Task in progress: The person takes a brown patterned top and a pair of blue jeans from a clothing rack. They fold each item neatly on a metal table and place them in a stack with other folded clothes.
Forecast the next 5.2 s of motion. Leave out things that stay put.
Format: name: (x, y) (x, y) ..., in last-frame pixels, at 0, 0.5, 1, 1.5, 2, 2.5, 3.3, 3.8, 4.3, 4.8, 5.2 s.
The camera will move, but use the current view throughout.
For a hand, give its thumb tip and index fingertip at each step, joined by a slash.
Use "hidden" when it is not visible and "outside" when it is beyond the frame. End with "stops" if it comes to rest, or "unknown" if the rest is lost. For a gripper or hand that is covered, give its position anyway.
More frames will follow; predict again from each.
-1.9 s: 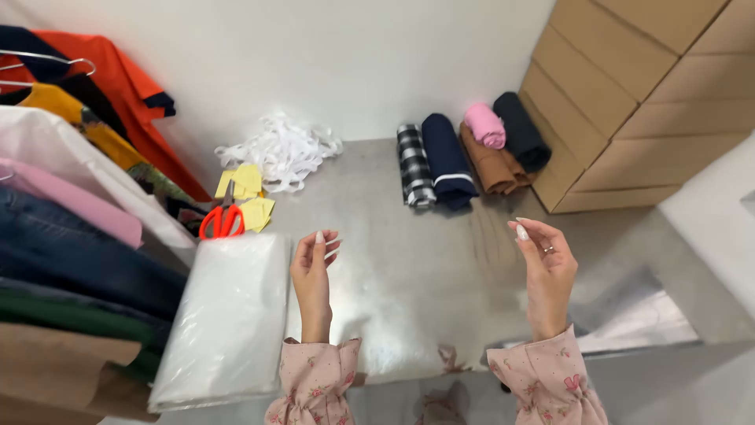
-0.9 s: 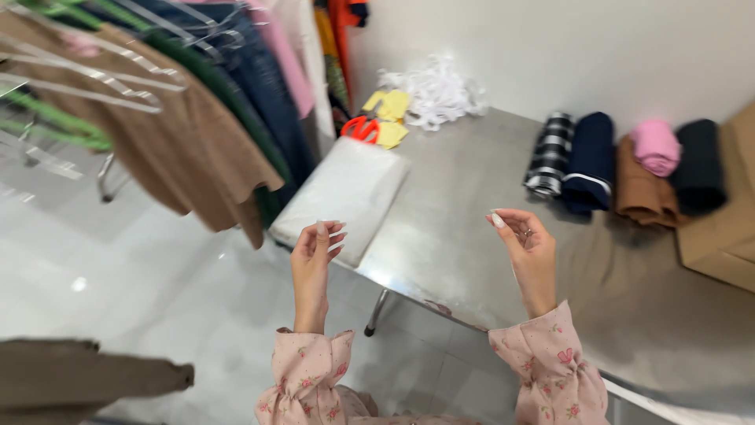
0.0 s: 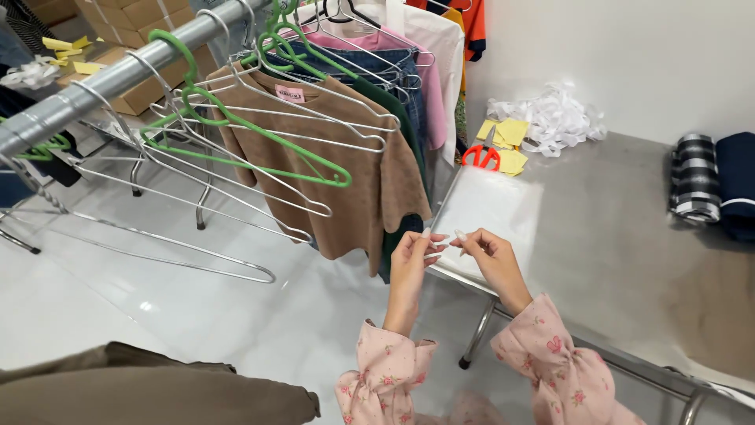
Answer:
brown patterned top: (324, 165) (324, 165) (330, 161) (335, 167) (335, 165) (333, 165) (326, 180) (314, 182) (317, 188) (321, 183) (389, 263)
green plastic hanger: (283, 57) (283, 57) (283, 57) (283, 57) (283, 57) (283, 57) (300, 79) (294, 88) (297, 98) (312, 102) (284, 108)
left hand: (429, 233)/(431, 247) (403, 178)/(396, 166) (396, 151)/(394, 148) (362, 123)/(386, 141) (368, 97)/(334, 91) (392, 112)/(360, 115) (382, 140)/(376, 155) (364, 163)/(367, 175) (350, 178)/(357, 186) (367, 177)/(364, 188) (347, 209)/(351, 218)
right hand: (459, 237)/(462, 253) (410, 156)/(408, 144) (391, 141)/(396, 136) (405, 139)/(421, 145) (392, 130)/(397, 124) (404, 150)/(417, 151) (392, 174)/(389, 180) (377, 178)/(366, 180) (376, 198)/(364, 189) (385, 208)/(377, 205) (401, 230)/(392, 237)

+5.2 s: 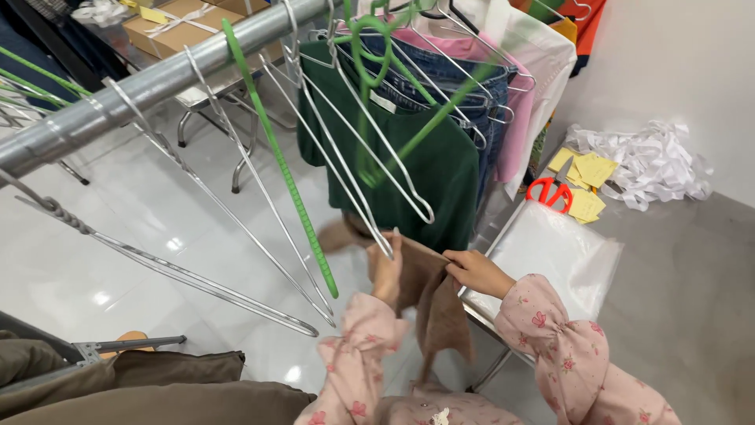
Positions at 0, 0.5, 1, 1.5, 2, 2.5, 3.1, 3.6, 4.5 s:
brown patterned top: (425, 289) (452, 346) (503, 411) outside outside outside outside outside outside
left hand: (395, 231)/(397, 239) (438, 284)/(435, 296) (521, 365)/(510, 325) outside outside outside outside outside outside
right hand: (452, 268)/(439, 271) (487, 326)/(478, 321) (547, 398)/(542, 389) outside outside outside outside outside outside

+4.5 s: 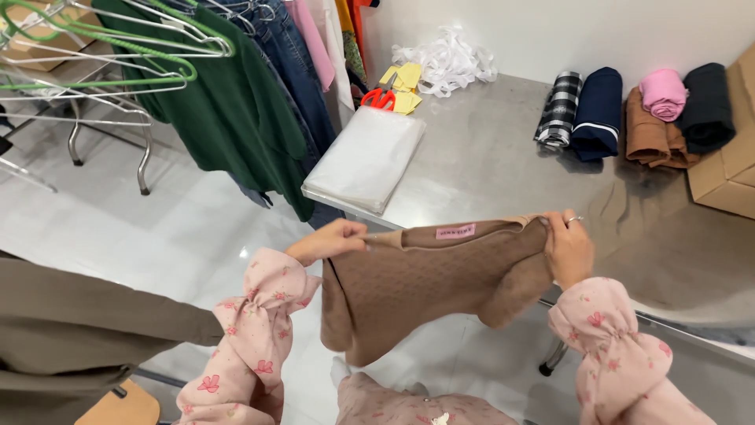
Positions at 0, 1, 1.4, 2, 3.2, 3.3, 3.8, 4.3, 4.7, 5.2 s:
brown patterned top: (431, 277) (434, 300) (433, 290) (440, 298) (369, 263) (360, 266) (349, 269) (422, 273) (475, 264) (504, 221)
left hand: (361, 244)/(360, 244) (419, 232)/(421, 233) (432, 234)/(436, 251) (432, 272)/(418, 202) (349, 225)/(354, 211) (347, 225)/(352, 211) (305, 228)/(314, 214) (377, 247)/(365, 228) (411, 202)/(418, 201) (453, 158)/(453, 157)
right hand: (547, 219)/(546, 218) (419, 234)/(414, 237) (433, 236)/(419, 245) (432, 264)/(418, 250) (413, 242)/(414, 227) (390, 261)/(400, 233) (405, 264)/(403, 256) (505, 258)/(496, 251) (579, 252)/(571, 243) (597, 208)/(596, 211)

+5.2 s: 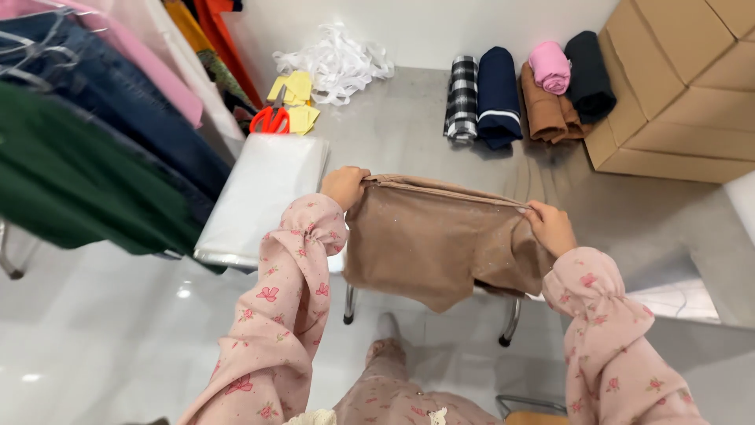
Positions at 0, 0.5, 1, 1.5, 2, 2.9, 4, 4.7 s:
brown patterned top: (436, 242) (419, 208) (418, 205) (423, 215) (413, 211) (408, 215) (408, 208) (406, 217)
left hand: (367, 184)/(367, 182) (382, 132)/(380, 132) (401, 158)/(398, 145) (403, 158)/(399, 147) (410, 163)/(414, 172) (363, 160)/(347, 151) (353, 153)/(363, 158) (371, 175)/(354, 162)
right hand: (522, 209)/(522, 211) (500, 145)/(501, 146) (497, 163)/(522, 173) (511, 178)/(530, 195) (433, 155)/(439, 151) (449, 162)/(460, 155) (466, 162)/(456, 160) (446, 174)/(447, 174)

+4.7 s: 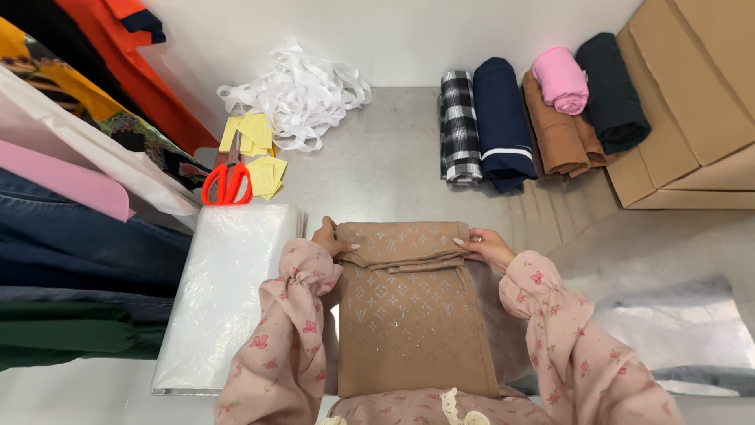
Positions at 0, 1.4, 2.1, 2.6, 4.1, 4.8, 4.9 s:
brown patterned top: (410, 301) (410, 302) (414, 309) (406, 309) (412, 297) (420, 277) (419, 279)
left hand: (360, 247)/(336, 229) (370, 264)/(366, 227) (375, 252)/(371, 253) (389, 298)/(377, 256) (377, 247)/(384, 232) (385, 236)/(386, 225) (385, 248)/(391, 222)
right hand: (455, 242)/(456, 236) (471, 270)/(463, 268) (432, 276)/(420, 246) (439, 274)/(427, 254) (431, 268)/(429, 236) (439, 256)/(434, 222) (441, 247)/(434, 222)

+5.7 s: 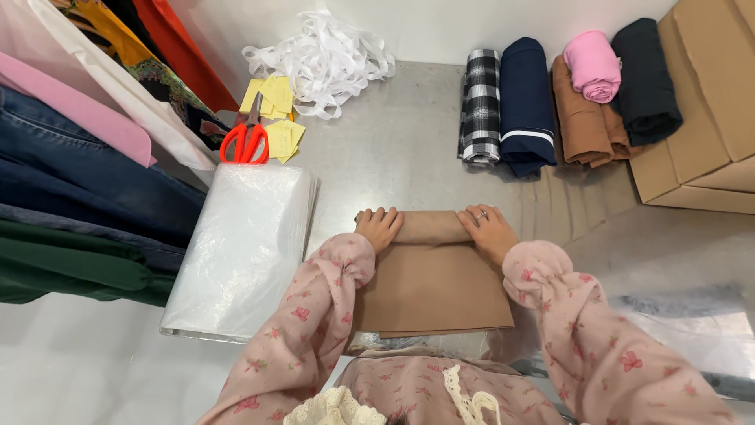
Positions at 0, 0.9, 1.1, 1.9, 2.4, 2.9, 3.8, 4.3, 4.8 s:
brown patterned top: (432, 262) (436, 277) (434, 279) (436, 284) (434, 295) (436, 303) (439, 307) (444, 290) (520, 219)
left hand: (395, 224)/(400, 214) (397, 244)/(395, 241) (391, 265)/(394, 255) (392, 266)/(395, 254) (423, 301)/(403, 266) (424, 307)/(423, 283) (430, 325)/(427, 287) (422, 292)/(402, 251) (473, 181)/(491, 184)
right hand: (476, 239)/(458, 214) (468, 269)/(467, 242) (465, 276)/(459, 245) (459, 296)/(448, 251) (451, 304)/(443, 276) (436, 316)/(441, 282) (458, 336)/(447, 283) (476, 314)/(476, 279) (518, 255)/(539, 230)

